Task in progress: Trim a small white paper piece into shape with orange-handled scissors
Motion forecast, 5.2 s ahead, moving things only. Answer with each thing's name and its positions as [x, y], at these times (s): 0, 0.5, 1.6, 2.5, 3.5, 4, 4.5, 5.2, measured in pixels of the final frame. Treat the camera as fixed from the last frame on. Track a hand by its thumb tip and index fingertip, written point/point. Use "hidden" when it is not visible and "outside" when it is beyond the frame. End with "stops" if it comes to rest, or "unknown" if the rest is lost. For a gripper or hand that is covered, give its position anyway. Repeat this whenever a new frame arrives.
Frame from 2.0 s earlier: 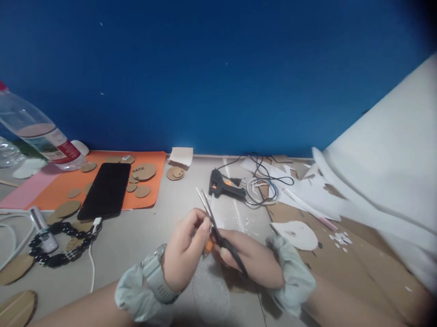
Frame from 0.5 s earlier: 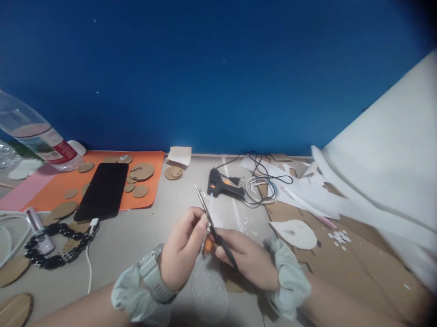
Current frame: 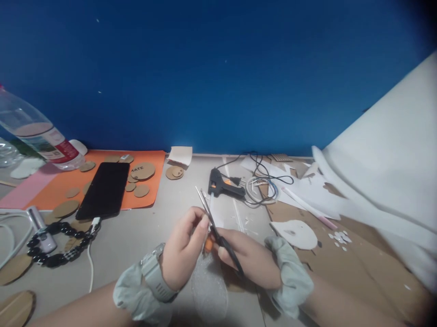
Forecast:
left hand: [207, 216]/[209, 229] [207, 216]/[209, 230] [205, 213]/[207, 228] [204, 213]/[208, 226] [202, 214]/[208, 227] [199, 224]/[212, 225] [201, 223]/[211, 230] [200, 220]/[212, 223]
right hand: [210, 245]/[211, 251] [210, 244]/[211, 251] [211, 246]/[211, 253] [212, 247]/[210, 251] [212, 249]/[214, 249] [209, 253]/[223, 247] [212, 257]/[223, 249] [216, 255]/[220, 250]

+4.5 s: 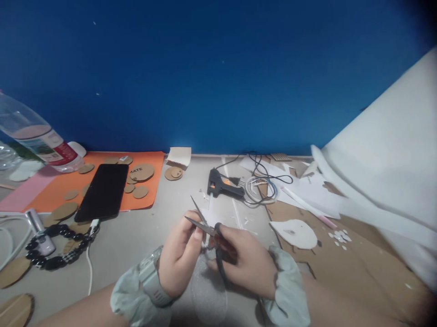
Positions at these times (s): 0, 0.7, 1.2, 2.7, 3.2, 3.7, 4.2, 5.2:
black and orange scissors: [213, 233] [212, 231] [225, 212] [240, 209] stops
small white paper piece: [202, 226] [202, 225] [205, 223] [215, 226] stops
left hand: [200, 224]/[210, 231] [199, 221]/[211, 224] [202, 219]/[206, 234] [215, 227]/[217, 239] stops
right hand: [211, 259]/[222, 250] [215, 256]/[219, 251] [216, 223]/[220, 235] [215, 227]/[220, 226] [216, 226]/[220, 226] [215, 227]/[220, 227] [216, 223]/[219, 225] [218, 222]/[221, 223]

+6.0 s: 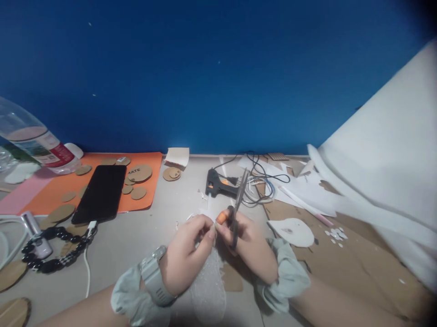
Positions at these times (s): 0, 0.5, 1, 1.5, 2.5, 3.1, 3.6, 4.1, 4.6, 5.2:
black and orange scissors: [236, 207] [215, 229] [212, 236] [211, 235] [210, 233] [222, 215] [237, 209] [236, 207] [236, 205] [211, 232]
small white paper piece: [214, 224] [205, 220] [203, 224] [203, 224] [202, 223] [207, 223] [215, 227] [215, 226] [213, 225] [203, 219]
left hand: [214, 229]/[218, 241] [202, 220]/[205, 235] [200, 222]/[200, 237] [200, 220]/[201, 236] [200, 220]/[201, 236] [207, 223]/[208, 238] [215, 229]/[216, 242] [214, 229]/[216, 242] [212, 225]/[213, 239] [200, 217]/[203, 231]
right hand: [213, 226]/[219, 225] [214, 247]/[212, 256] [211, 262]/[210, 262] [212, 263]/[214, 260] [207, 258]/[213, 259] [210, 230]/[214, 239] [216, 226]/[218, 223] [213, 229]/[219, 225] [219, 220]/[221, 231] [206, 250]/[211, 255]

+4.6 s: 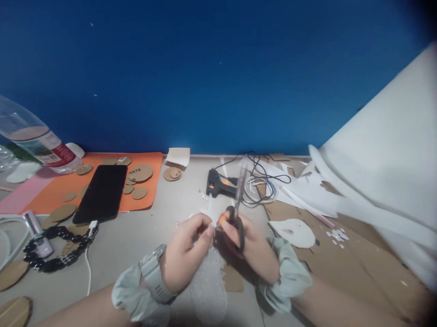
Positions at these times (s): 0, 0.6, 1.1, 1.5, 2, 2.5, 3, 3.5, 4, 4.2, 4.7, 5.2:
black and orange scissors: [237, 205] [212, 232] [211, 229] [211, 231] [211, 231] [210, 230] [242, 213] [240, 213] [212, 229] stops
small white paper piece: [214, 225] [203, 219] [203, 218] [202, 224] [203, 225] [202, 223] [214, 224] [215, 225] [202, 222] [201, 226] [201, 229] [200, 226]
left hand: [213, 225]/[213, 239] [201, 217]/[204, 231] [201, 216]/[204, 229] [199, 222]/[208, 230] [199, 222]/[210, 225] [199, 219]/[208, 230] [213, 228]/[217, 240] [214, 228]/[216, 240] [198, 220]/[209, 229] [197, 225]/[209, 230] [198, 225]/[212, 227] [196, 222]/[207, 228]
right hand: [219, 220]/[222, 231] [207, 251]/[212, 255] [207, 248]/[214, 254] [208, 260]/[216, 253] [208, 259]/[214, 251] [207, 249]/[212, 250] [218, 225]/[219, 222] [218, 224]/[220, 223] [208, 254]/[215, 251] [211, 256]/[221, 248] [212, 251]/[224, 245] [215, 248]/[222, 242]

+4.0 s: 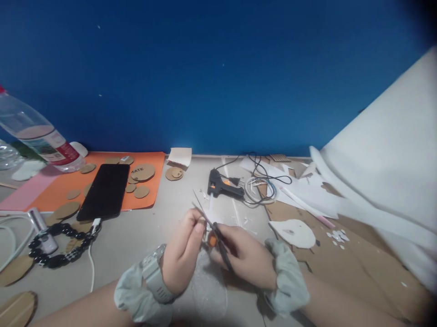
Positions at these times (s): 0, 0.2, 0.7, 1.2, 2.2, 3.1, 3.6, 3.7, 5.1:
black and orange scissors: [213, 228] [213, 230] [214, 229] [213, 227] [214, 226] [233, 210] [236, 209] [236, 209] [219, 223]
small white paper piece: [204, 221] [203, 224] [204, 227] [202, 224] [202, 221] [216, 227] [217, 225] [217, 225] [203, 213]
left hand: [200, 219]/[211, 228] [199, 223]/[211, 228] [200, 224]/[214, 226] [198, 221]/[208, 227] [198, 219]/[205, 226] [213, 230]/[215, 242] [215, 229]/[217, 238] [215, 229]/[217, 238] [198, 212]/[202, 226]
right hand: [210, 252]/[217, 249] [213, 255]/[222, 246] [213, 250]/[225, 244] [216, 246]/[224, 241] [215, 245]/[226, 245] [214, 229]/[220, 226] [216, 224]/[222, 223] [216, 224]/[222, 223] [211, 243]/[217, 244]

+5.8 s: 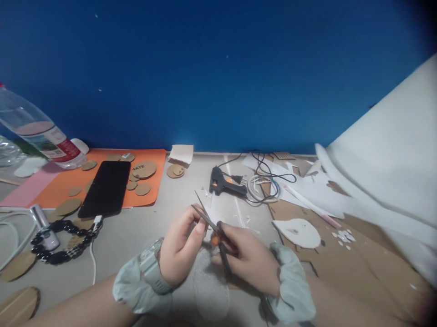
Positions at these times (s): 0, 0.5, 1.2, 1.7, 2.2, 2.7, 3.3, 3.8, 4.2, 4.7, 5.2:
black and orange scissors: [215, 228] [215, 227] [216, 233] [215, 231] [215, 230] [215, 229] [215, 229] [215, 229] [229, 212] [240, 207] [238, 205]
small white paper piece: [205, 221] [206, 218] [206, 216] [206, 214] [206, 215] [206, 215] [205, 215] [204, 214] [208, 214] [217, 224] [219, 222]
left hand: [202, 218]/[210, 227] [203, 215]/[209, 224] [203, 212]/[204, 228] [203, 212]/[204, 228] [202, 211]/[203, 227] [202, 212]/[202, 227] [202, 211]/[202, 227] [201, 210]/[203, 225] [206, 214]/[209, 227] [216, 226]/[220, 236] [216, 222]/[219, 237]
right hand: [213, 254]/[220, 250] [208, 254]/[219, 251] [211, 247]/[218, 256] [212, 244]/[214, 255] [212, 246]/[215, 255] [211, 245]/[220, 253] [210, 246]/[221, 253] [209, 247]/[220, 253] [213, 232]/[218, 231] [220, 220]/[223, 223] [219, 217]/[223, 223]

